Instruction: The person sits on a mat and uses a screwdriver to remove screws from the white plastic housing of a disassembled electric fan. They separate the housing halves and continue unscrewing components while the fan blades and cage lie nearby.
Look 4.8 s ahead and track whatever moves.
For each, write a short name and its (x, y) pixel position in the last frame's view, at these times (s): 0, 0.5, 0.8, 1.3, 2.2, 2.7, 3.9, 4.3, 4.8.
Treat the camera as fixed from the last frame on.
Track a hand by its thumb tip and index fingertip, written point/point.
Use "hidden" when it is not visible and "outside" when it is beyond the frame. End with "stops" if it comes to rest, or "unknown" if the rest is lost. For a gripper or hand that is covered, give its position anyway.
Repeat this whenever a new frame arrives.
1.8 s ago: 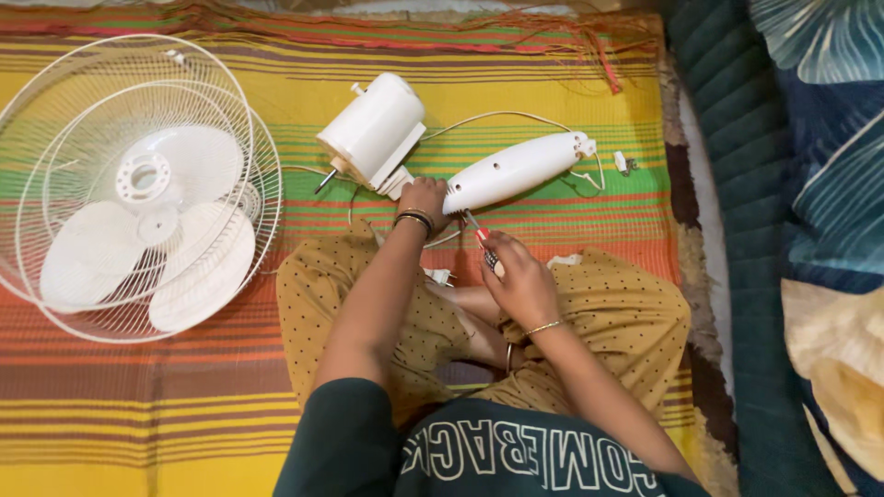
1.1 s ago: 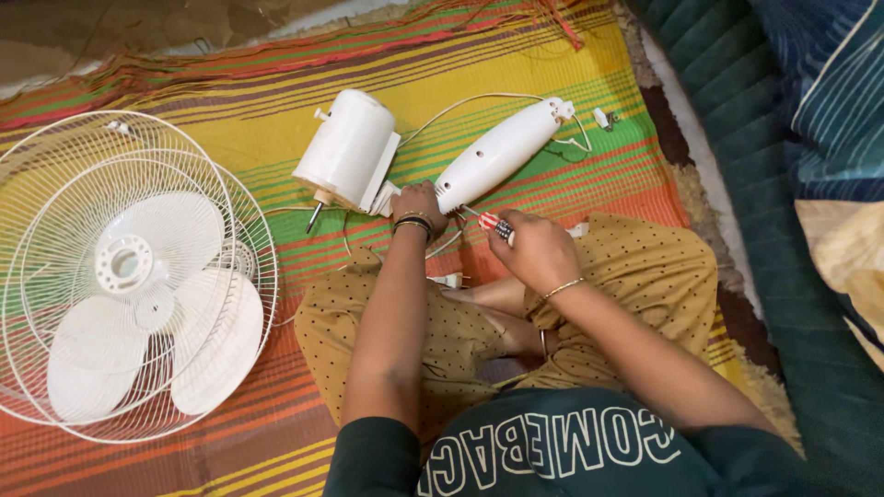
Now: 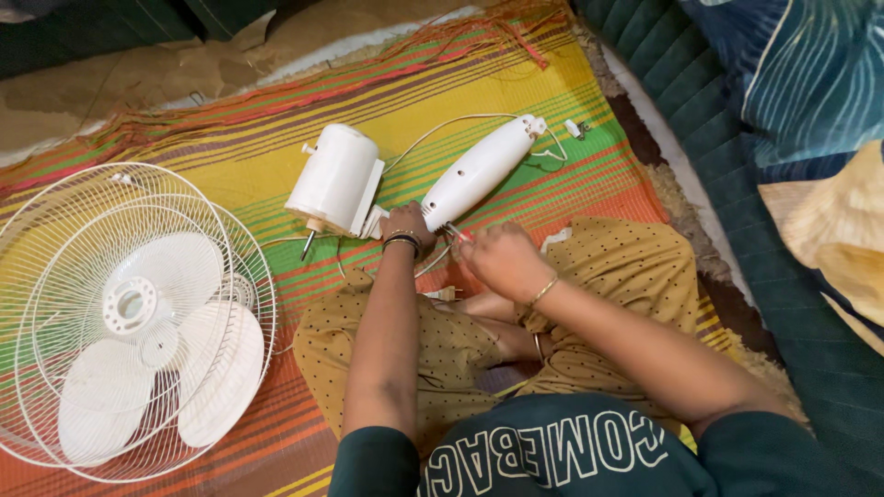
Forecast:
screwdriver with stars-and-stripes handle: (463, 239) (465, 236) (464, 238) (461, 237) (466, 242) (470, 243) (476, 235) (495, 230) (485, 232)
right hand: (471, 260)/(479, 253) (467, 260)/(488, 243) (482, 278)/(462, 257) (487, 273)/(467, 250) (475, 281)/(489, 235) (473, 271)/(499, 247) (486, 260)/(482, 246) (509, 247)/(512, 237) (499, 252)/(501, 242)

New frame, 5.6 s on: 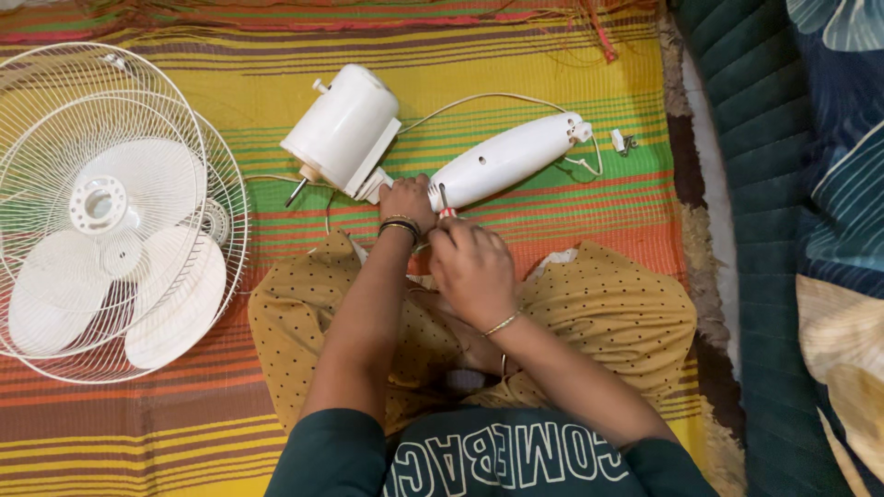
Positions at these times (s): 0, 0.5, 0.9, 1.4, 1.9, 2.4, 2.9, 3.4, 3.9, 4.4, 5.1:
left hand: (438, 211)/(422, 186) (440, 212)/(422, 188) (442, 216)/(422, 190) (441, 210)/(422, 187) (447, 212)/(434, 170) (452, 220)/(434, 182) (451, 220)/(435, 177) (451, 218)/(438, 165) stops
right hand: (438, 256)/(434, 233) (447, 233)/(457, 221) (442, 261)/(441, 234) (453, 264)/(447, 241) (461, 258)/(463, 257) (450, 252)/(479, 223) (470, 291)/(456, 259) (460, 289)/(461, 251) (453, 298)/(457, 246) (450, 287)/(468, 235) (475, 293)/(450, 287)

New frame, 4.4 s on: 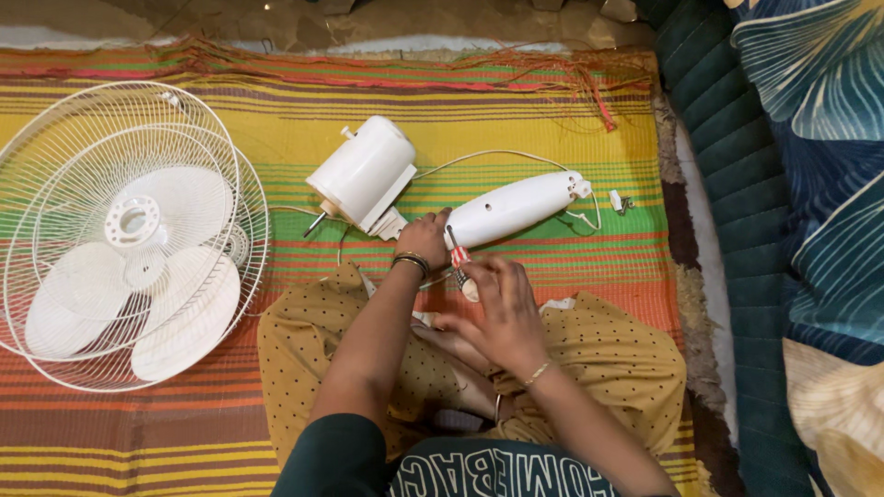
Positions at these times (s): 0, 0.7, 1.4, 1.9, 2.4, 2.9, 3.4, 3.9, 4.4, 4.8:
screwdriver with stars-and-stripes handle: (460, 258) (459, 259) (460, 260) (457, 261) (456, 264) (460, 262) (454, 265) (474, 269) (576, 251) (563, 244)
right hand: (449, 316)/(469, 267) (471, 322)/(448, 312) (459, 300)/(468, 271) (449, 303)/(465, 275) (450, 302)/(454, 275) (461, 312)/(443, 295) (453, 303)/(454, 272) (486, 303)/(489, 269) (619, 252)/(634, 240) (584, 229)/(596, 221)

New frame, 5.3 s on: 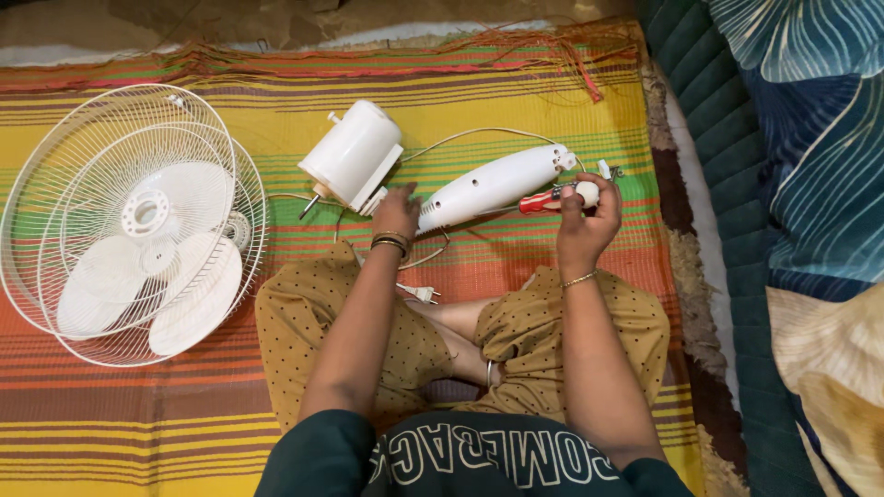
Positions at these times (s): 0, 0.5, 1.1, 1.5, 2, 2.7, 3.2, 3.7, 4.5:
screwdriver with stars-and-stripes handle: (543, 202) (540, 191) (491, 185) (475, 192) (477, 197) (493, 211) (511, 236) (495, 213) (528, 190)
left hand: (420, 200)/(415, 184) (412, 192)/(413, 195) (500, 129)/(498, 125) (642, 199)/(644, 199) (640, 189)/(635, 189) (381, 206)/(380, 184) (455, 274)/(454, 258) (473, 309)/(470, 298) (459, 272)/(450, 269)
right hand: (567, 188)/(578, 180) (571, 175)/(579, 170) (480, 192)/(487, 180) (465, 200)/(479, 183) (472, 208)/(487, 184) (478, 209)/(497, 205) (488, 232)/(517, 229) (478, 229)/(501, 207) (507, 190)/(533, 175)

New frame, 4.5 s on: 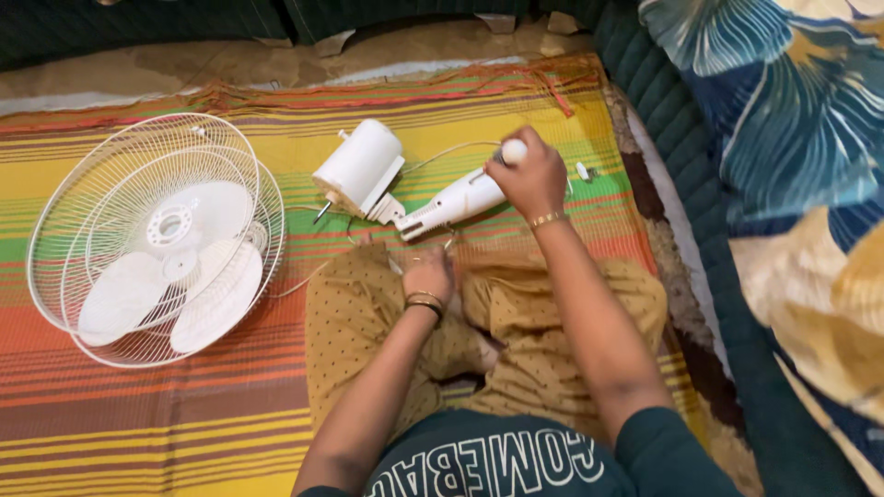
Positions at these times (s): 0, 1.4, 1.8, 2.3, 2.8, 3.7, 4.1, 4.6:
screwdriver with stars-and-stripes handle: (504, 157) (481, 179) (479, 181) (492, 177) (503, 173) (459, 211) (440, 218) (445, 224)
long white plastic fan housing: (466, 197) (491, 193) (492, 192) (492, 192) stops
left hand: (450, 257)/(441, 256) (469, 225)/(443, 186) (471, 224)/(444, 185) (470, 223)/(444, 186) (459, 236)/(437, 190) (452, 225)/(430, 203) stops
right hand: (487, 158)/(507, 144) (481, 192)/(489, 172) (478, 198)/(485, 175) (492, 194)/(503, 170) (504, 189)/(518, 166) (463, 230)/(468, 204) (439, 233)/(446, 213) (443, 244)/(451, 221)

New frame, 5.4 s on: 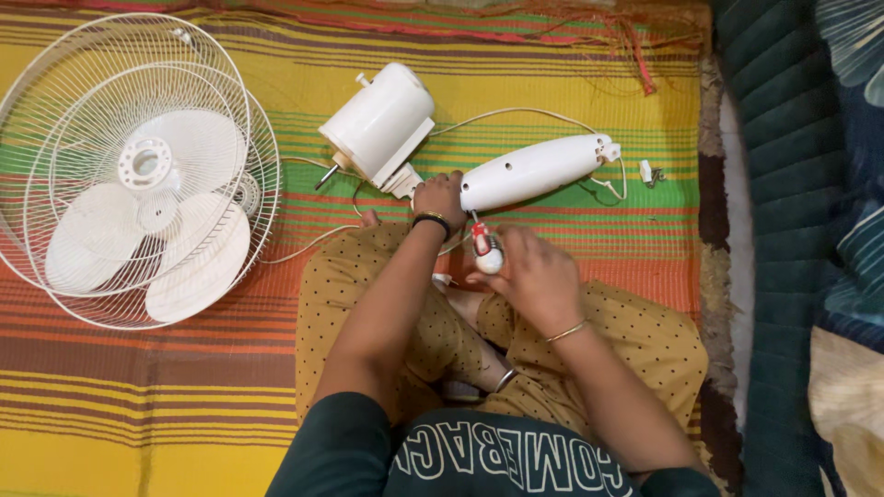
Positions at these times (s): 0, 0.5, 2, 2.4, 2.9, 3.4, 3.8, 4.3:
right hand: (469, 280)/(504, 231) (484, 271)/(485, 242) (474, 278)/(477, 254) (464, 272)/(496, 250) (466, 283)/(506, 233) (472, 300)/(460, 261) (468, 274)/(496, 250) (474, 275)/(506, 238)

